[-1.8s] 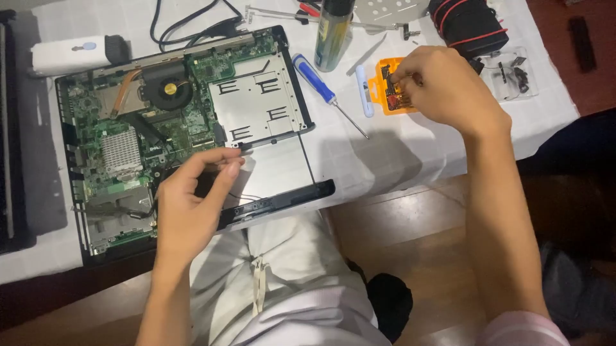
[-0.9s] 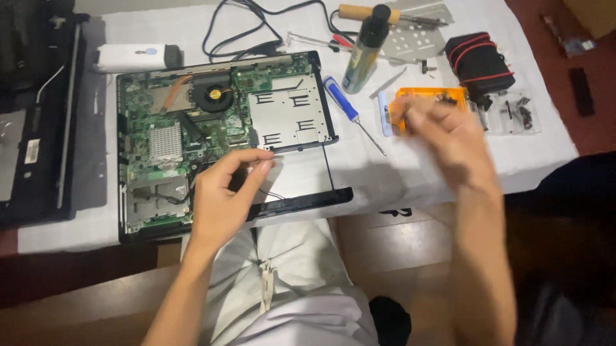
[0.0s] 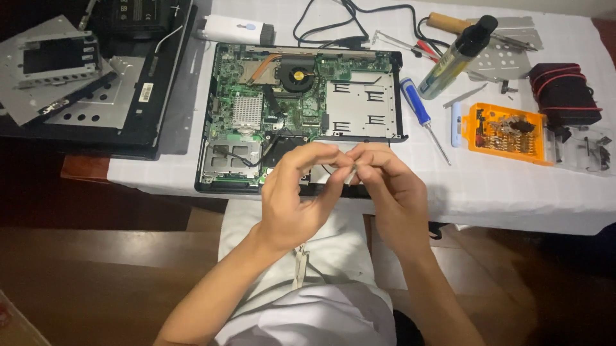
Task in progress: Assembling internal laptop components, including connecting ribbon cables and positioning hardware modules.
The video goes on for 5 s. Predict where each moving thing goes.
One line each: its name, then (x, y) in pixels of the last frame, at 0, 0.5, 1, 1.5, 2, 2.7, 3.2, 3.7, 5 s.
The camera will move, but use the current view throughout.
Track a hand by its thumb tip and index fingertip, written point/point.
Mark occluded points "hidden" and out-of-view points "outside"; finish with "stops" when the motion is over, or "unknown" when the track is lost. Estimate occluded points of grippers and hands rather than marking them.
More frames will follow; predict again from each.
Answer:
left hand: (344, 165)/(335, 147) (348, 166)/(332, 153) (346, 184)/(347, 174) (355, 183)/(355, 182) (357, 187)/(358, 186) (356, 186)/(353, 185) (361, 183)/(364, 177) (361, 190)/(364, 182) (334, 151)/(336, 142)
right hand: (364, 165)/(354, 175) (365, 165)/(360, 170) (372, 182)/(371, 177) (371, 182)/(374, 184) (373, 182)/(374, 183) (371, 181)/(374, 183) (370, 182)/(373, 182) (371, 186)/(374, 188) (431, 134)/(434, 130)

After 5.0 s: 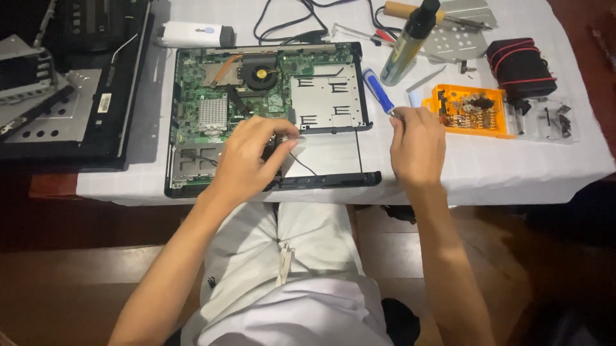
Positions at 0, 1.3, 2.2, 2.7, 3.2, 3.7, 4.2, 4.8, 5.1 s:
blue-handled screwdriver: (387, 106) (317, 129) (324, 161) (319, 155) (324, 158) (324, 140) (330, 161) (327, 158) (326, 157)
left hand: (295, 143)/(295, 133) (332, 149)/(339, 117) (335, 150)/(349, 127) (329, 141)/(339, 122) (332, 146)/(344, 129) (352, 148)/(360, 131) (349, 140)/(374, 141) (349, 161)/(365, 169) (317, 166)/(333, 133)
right hand: (393, 118)/(396, 115) (321, 165)/(323, 164) (308, 177)/(321, 141) (303, 172)/(320, 134) (306, 162)/(327, 145) (324, 159)/(332, 137) (340, 157)/(339, 128) (321, 167)/(362, 171) (314, 166)/(325, 156)

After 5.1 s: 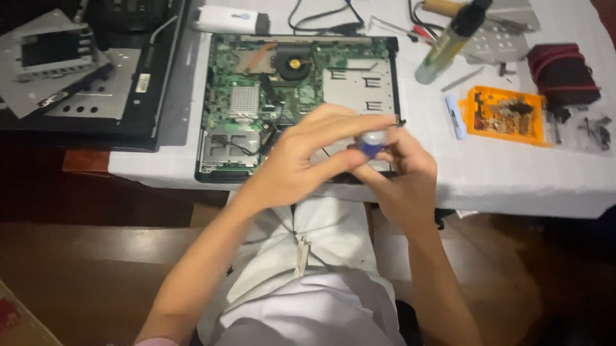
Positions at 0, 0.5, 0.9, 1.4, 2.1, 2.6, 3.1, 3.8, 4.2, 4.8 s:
blue-handled screwdriver: (371, 148) (376, 107) (351, 137) (307, 132) (296, 131) (274, 157) (284, 146) (305, 143) stops
small black speaker module with wire: (269, 89) (254, 103) (244, 114) (231, 126) (219, 154) (214, 167) (223, 173) stops
left hand: (364, 156)/(385, 124) (237, 107)/(270, 72) (263, 82)/(264, 76) (247, 133)/(241, 122) (230, 160)/(230, 143) (220, 171)/(230, 153) (216, 176)/(221, 177) (204, 179)/(225, 179) (212, 177)/(223, 178) (215, 177)/(221, 175)
right hand: (352, 157)/(365, 148) (367, 113)/(367, 98) (354, 117)/(331, 124) (306, 131)/(301, 135) (286, 136)/(283, 137) (260, 164)/(267, 166) (276, 152)/(275, 159) (301, 137)/(295, 142) stops

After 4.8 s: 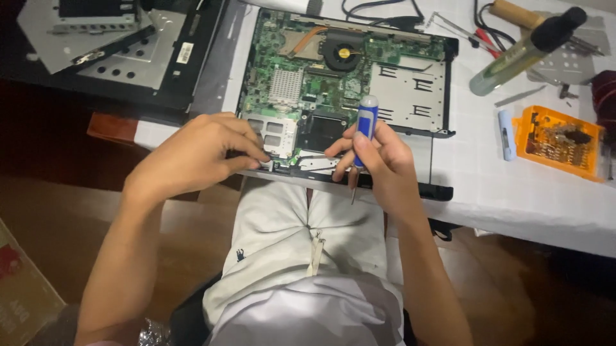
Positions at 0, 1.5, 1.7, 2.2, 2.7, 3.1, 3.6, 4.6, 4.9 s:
blue-handled screwdriver: (363, 142) (574, 90) (592, 87) (576, 83) (575, 88) (563, 89) (561, 110) (289, 155) (286, 158)
small black speaker module with wire: (264, 166) (290, 157) (290, 157) (290, 157) (290, 157) (290, 157) hidden hidden hidden
left hand: (257, 165)/(263, 164) (385, 146)/(379, 112) (387, 148)/(382, 112) (389, 149)/(381, 113) (388, 147)/(381, 112) (387, 146)/(383, 111) (307, 138)/(312, 121) (265, 163)/(268, 159) (263, 165)/(266, 159)
right hand: (360, 135)/(348, 136) (563, 113)/(585, 111) (587, 111)/(582, 107) (569, 109)/(577, 105) (565, 112)/(577, 103) (561, 115)/(575, 108) (507, 112)/(520, 112) (286, 158)/(295, 157) (285, 157)/(293, 158)

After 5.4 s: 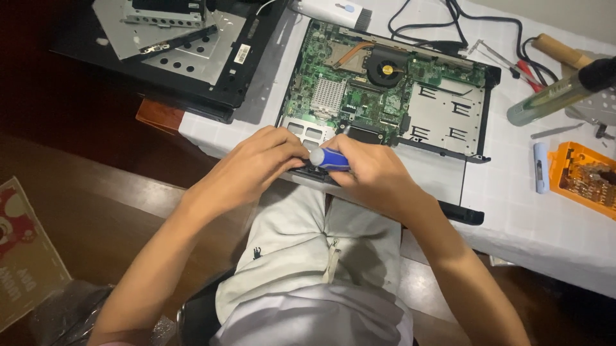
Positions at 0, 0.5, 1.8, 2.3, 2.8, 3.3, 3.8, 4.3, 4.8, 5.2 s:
blue-handled screwdriver: (333, 161) (328, 172) (346, 117) (342, 120) (338, 122) (323, 128) (321, 131) (315, 130) (309, 137) (316, 141)
left hand: (305, 162)/(308, 157) (309, 159)/(311, 158) (300, 169)/(307, 165) (298, 168)/(305, 167) (300, 169)/(301, 169) (297, 161)/(302, 165) (328, 108)/(324, 88) (338, 126)/(337, 112) (324, 130)/(336, 111) (332, 127)/(344, 112)
right hand: (325, 164)/(335, 163) (322, 168)/(329, 170) (327, 119)/(329, 116) (323, 122)/(325, 121) (317, 127)/(320, 124) (293, 138)/(302, 126) (295, 135)/(300, 130) (298, 154)/(305, 110) (292, 152)/(301, 137) (302, 152)/(316, 123)

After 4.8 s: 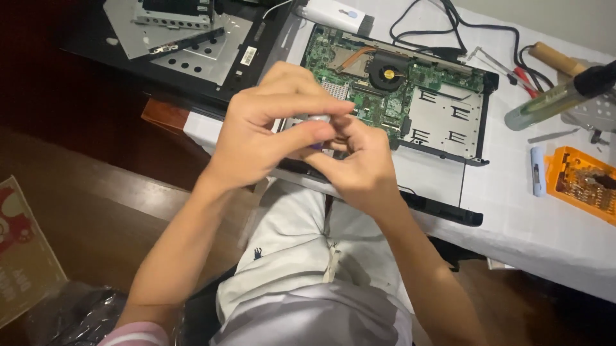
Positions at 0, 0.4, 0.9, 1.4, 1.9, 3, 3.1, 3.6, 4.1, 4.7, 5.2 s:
blue-handled screwdriver: (318, 135) (324, 139) (327, 126) (332, 132) (333, 129) (336, 158) (337, 160) (326, 146) (324, 137) (343, 137) (361, 134)
left hand: (334, 127)/(346, 109) (342, 124)/(354, 109) (346, 125)/(361, 107) (348, 134)/(359, 118) (347, 128)/(359, 118) (351, 143)/(354, 167) (353, 144)/(354, 171) (343, 134)/(350, 110) (326, 127)/(325, 113) (334, 115)/(363, 101) (378, 137)/(387, 122)
right hand: (300, 150)/(308, 135) (309, 149)/(324, 121) (316, 143)/(327, 117) (315, 149)/(345, 135) (311, 144)/(347, 140) (305, 163)/(330, 129) (309, 166)/(332, 124) (374, 171)/(375, 158) (392, 161)/(388, 154) (409, 170)/(405, 165) (595, 185)/(600, 182)

